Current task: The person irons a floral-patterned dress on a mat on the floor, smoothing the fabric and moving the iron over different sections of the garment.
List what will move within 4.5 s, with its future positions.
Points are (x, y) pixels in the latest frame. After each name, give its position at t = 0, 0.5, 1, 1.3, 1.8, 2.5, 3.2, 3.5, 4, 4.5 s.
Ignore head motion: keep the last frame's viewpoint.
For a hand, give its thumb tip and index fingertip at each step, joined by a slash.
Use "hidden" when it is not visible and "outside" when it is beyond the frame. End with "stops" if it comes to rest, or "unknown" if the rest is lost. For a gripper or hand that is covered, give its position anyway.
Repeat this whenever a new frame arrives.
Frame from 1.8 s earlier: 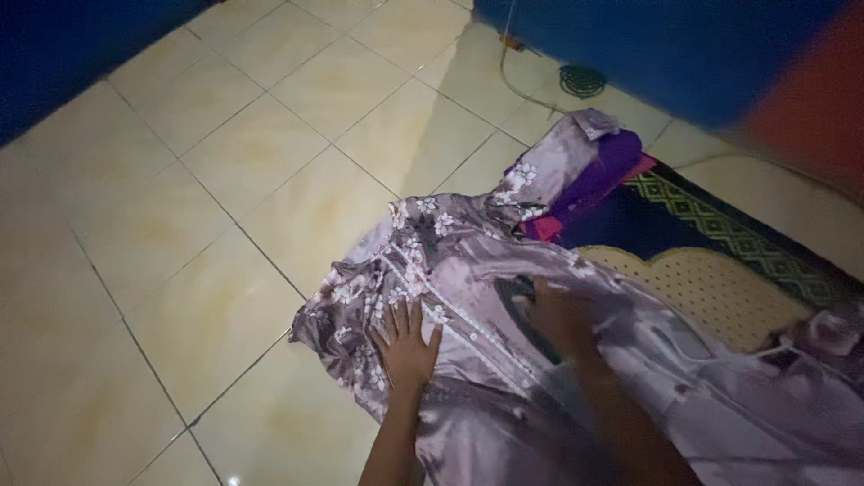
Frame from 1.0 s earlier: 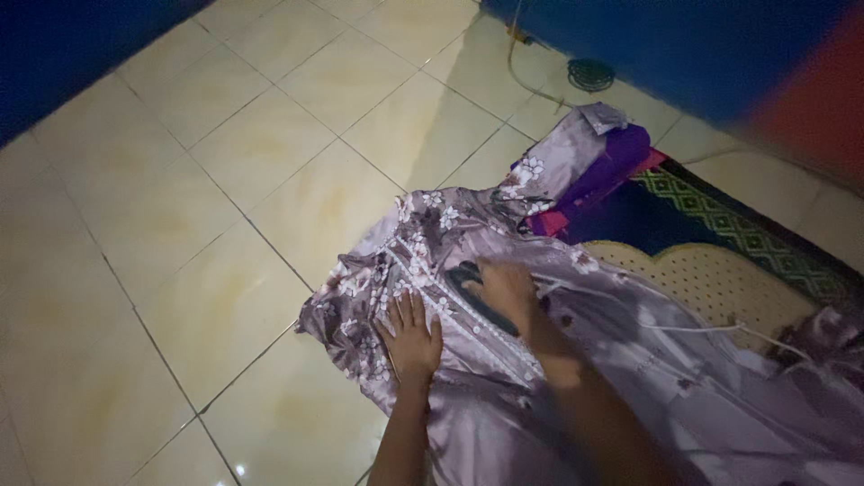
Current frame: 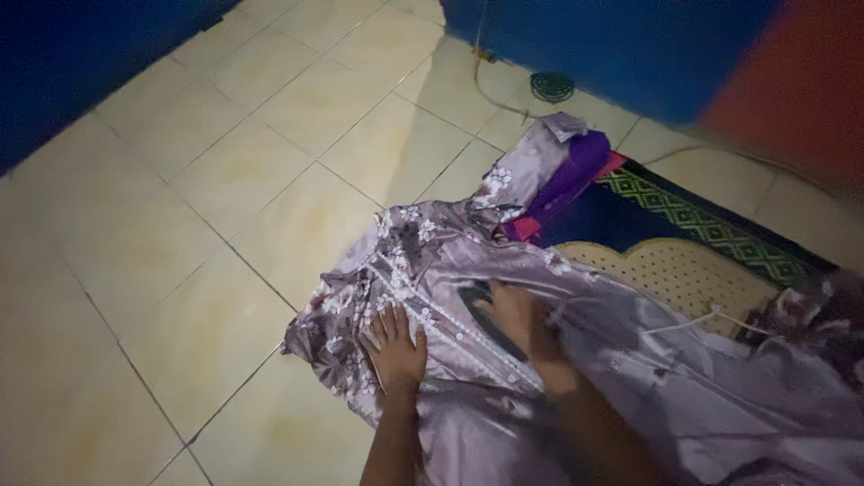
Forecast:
black electric iron: (491, 313) (576, 359) (537, 332) (584, 360) (596, 281) (580, 284) (549, 334) (539, 269) (537, 338) (492, 281)
left hand: (420, 327)/(395, 303) (419, 329)/(395, 306) (418, 311)/(396, 294) (465, 253)/(479, 228) (466, 208)/(469, 182) (423, 324)/(402, 302) stops
right hand: (475, 308)/(492, 284) (570, 351)/(578, 322) (521, 323)/(537, 295) (573, 351)/(592, 337) (589, 269)/(604, 249) (566, 280)/(583, 264) (534, 329)/(552, 311) (523, 260)/(546, 238) (522, 332)/(539, 313) (477, 281)/(492, 255)

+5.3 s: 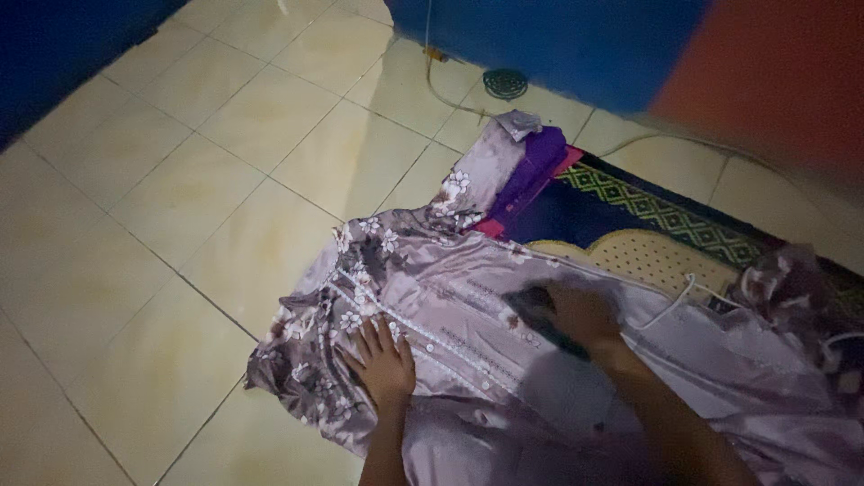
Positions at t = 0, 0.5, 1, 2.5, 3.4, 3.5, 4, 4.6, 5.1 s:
black electric iron: (545, 316) (539, 305) (592, 304) (599, 249) (625, 241) (625, 241) (625, 241) (625, 241) (616, 240)
mauve floral satin dress: (533, 364) (533, 364) (533, 364) (533, 364) (567, 410) (570, 414) (573, 417) (568, 386) (547, 363)
left hand: (401, 339)/(377, 317) (401, 338)/(376, 316) (398, 339)/(375, 315) (394, 338)/(371, 314) (497, 454)/(498, 426) (497, 449)/(500, 431) (580, 474)/(575, 448) (411, 333)/(406, 329) (417, 338)/(407, 330)
right hand: (537, 309)/(548, 288) (525, 301)/(538, 280) (599, 289)/(608, 282) (582, 232)/(608, 214) (731, 421)/(741, 416) (729, 430)/(735, 421) outside (649, 292)/(663, 262) (641, 220)/(644, 206)

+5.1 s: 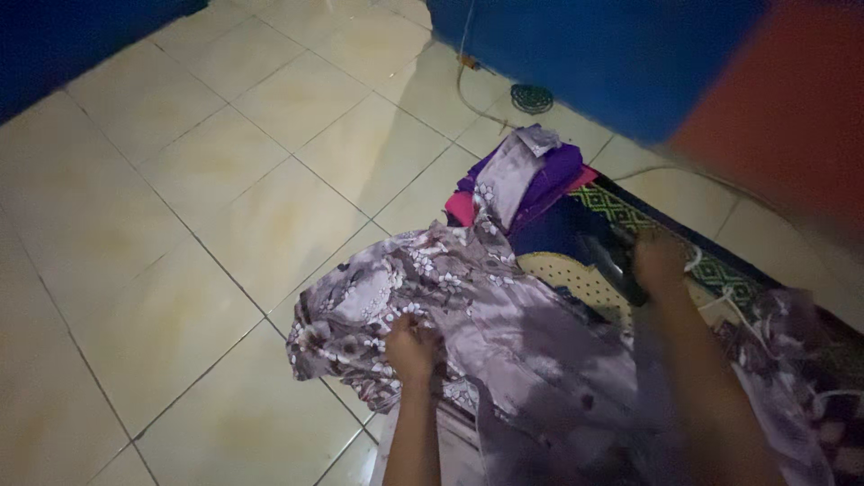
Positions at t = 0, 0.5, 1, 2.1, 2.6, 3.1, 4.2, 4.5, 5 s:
black electric iron: (618, 263) (589, 356) (551, 304) (567, 321) (546, 301) (578, 372) (555, 387) (511, 323) (556, 334)
left hand: (425, 330)/(415, 322) (422, 332)/(408, 311) (431, 385)/(393, 320) (437, 383)/(394, 321) (436, 384)/(394, 318) (437, 384)/(395, 317) (433, 381)/(392, 316) (432, 383)/(394, 318) (438, 387)/(396, 321)
right hand: (644, 246)/(649, 233) (576, 348)/(586, 333) (537, 290)/(559, 272) (557, 310)/(583, 300) (533, 288)/(554, 267) (578, 371)/(585, 337) (549, 387)/(564, 362) (498, 316)/(519, 293) (556, 323)/(571, 298)

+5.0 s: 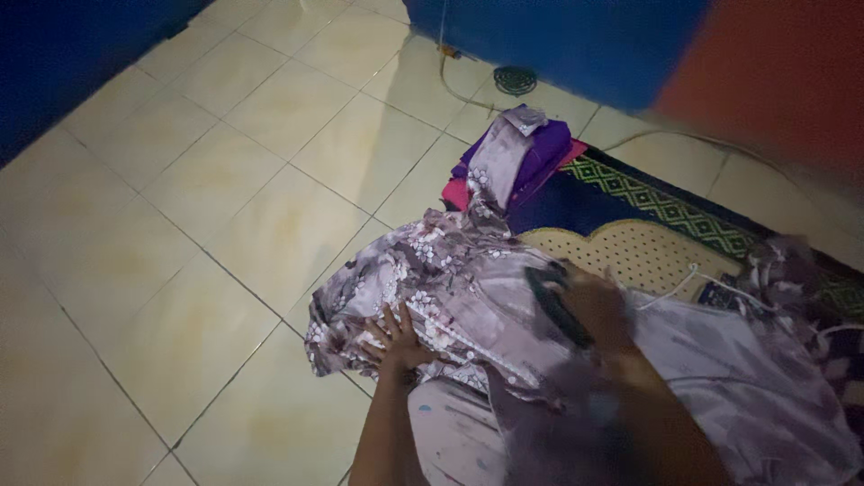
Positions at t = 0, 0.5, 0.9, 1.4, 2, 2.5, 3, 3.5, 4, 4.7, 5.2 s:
black electric iron: (556, 301) (548, 284) (520, 302) (500, 340) (472, 327) (468, 319) (463, 317) (527, 355) (459, 302) (492, 318) (426, 260)
left hand: (446, 362)/(399, 304) (445, 361)/(399, 303) (443, 359)/(397, 302) (445, 357)/(397, 301) (436, 356)/(382, 302) stops
right hand: (552, 287)/(565, 262) (533, 271)/(547, 254) (510, 296)/(523, 272) (485, 331)/(498, 310) (459, 322)/(470, 303) (452, 315)/(465, 299) (450, 315)/(457, 292) (517, 354)/(535, 334) (445, 299)/(461, 282) (484, 311)/(494, 287) (413, 250)/(431, 235)

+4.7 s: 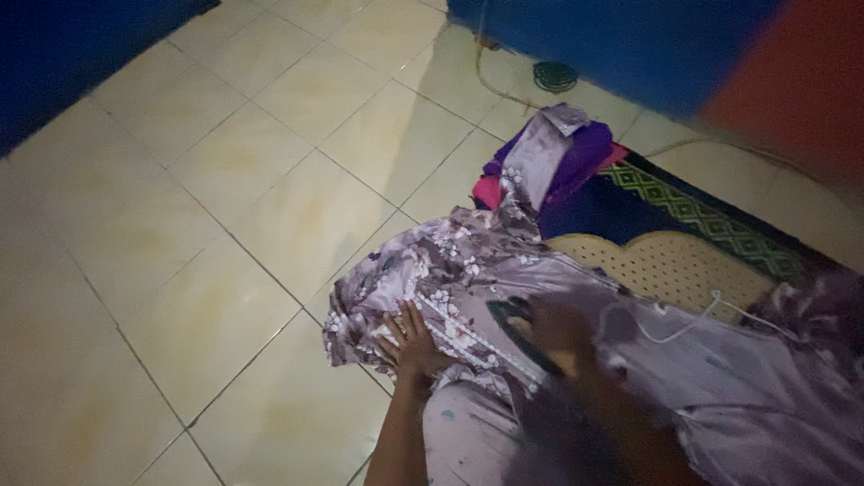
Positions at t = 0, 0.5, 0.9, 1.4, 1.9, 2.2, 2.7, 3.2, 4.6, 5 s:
black electric iron: (521, 331) (456, 264) (467, 290) (434, 252) (452, 275) (435, 242) (509, 318) (489, 315) (531, 268) (557, 322)
left hand: (461, 365)/(407, 302) (465, 361)/(407, 300) (468, 358)/(409, 297) (466, 358)/(408, 298) (472, 357)/(409, 296) (466, 355)/(408, 295) (471, 358)/(409, 295) (458, 353)/(411, 300) (450, 335)/(442, 307) (446, 335)/(439, 309)
right hand: (513, 323)/(526, 298) (443, 252)/(463, 238) (458, 281)/(478, 270) (420, 241)/(440, 229) (442, 263)/(462, 249) (419, 227)/(439, 215) (508, 306)/(507, 285) (477, 313)/(488, 291) (512, 255)/(537, 241) (558, 305)/(555, 285)

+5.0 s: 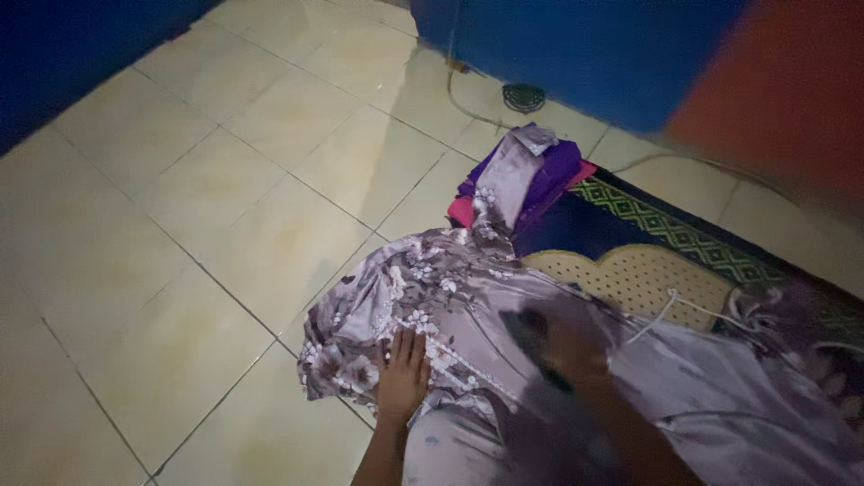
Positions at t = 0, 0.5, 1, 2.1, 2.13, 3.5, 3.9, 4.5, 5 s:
black electric iron: (537, 343) (572, 319) (668, 289) stops
mauve floral satin dress: (540, 371) (540, 371) (543, 363) (602, 458) (598, 462) (615, 466) (448, 393) (507, 374) (537, 365)
left hand: (426, 362)/(418, 335) (421, 346)/(413, 331) (415, 272)/(398, 261) (438, 367)/(445, 315) (430, 360)/(434, 314) (456, 309)/(439, 298) (15, 114)/outside (491, 218)/(468, 196) (574, 234)/(558, 229)
right hand: (537, 326)/(532, 306) (560, 311)/(581, 287) (605, 265)/(607, 256) (606, 381)/(601, 345) (615, 377)/(611, 345) (587, 445)/(589, 439) (413, 321)/(408, 291) outside outside/(863, 474)

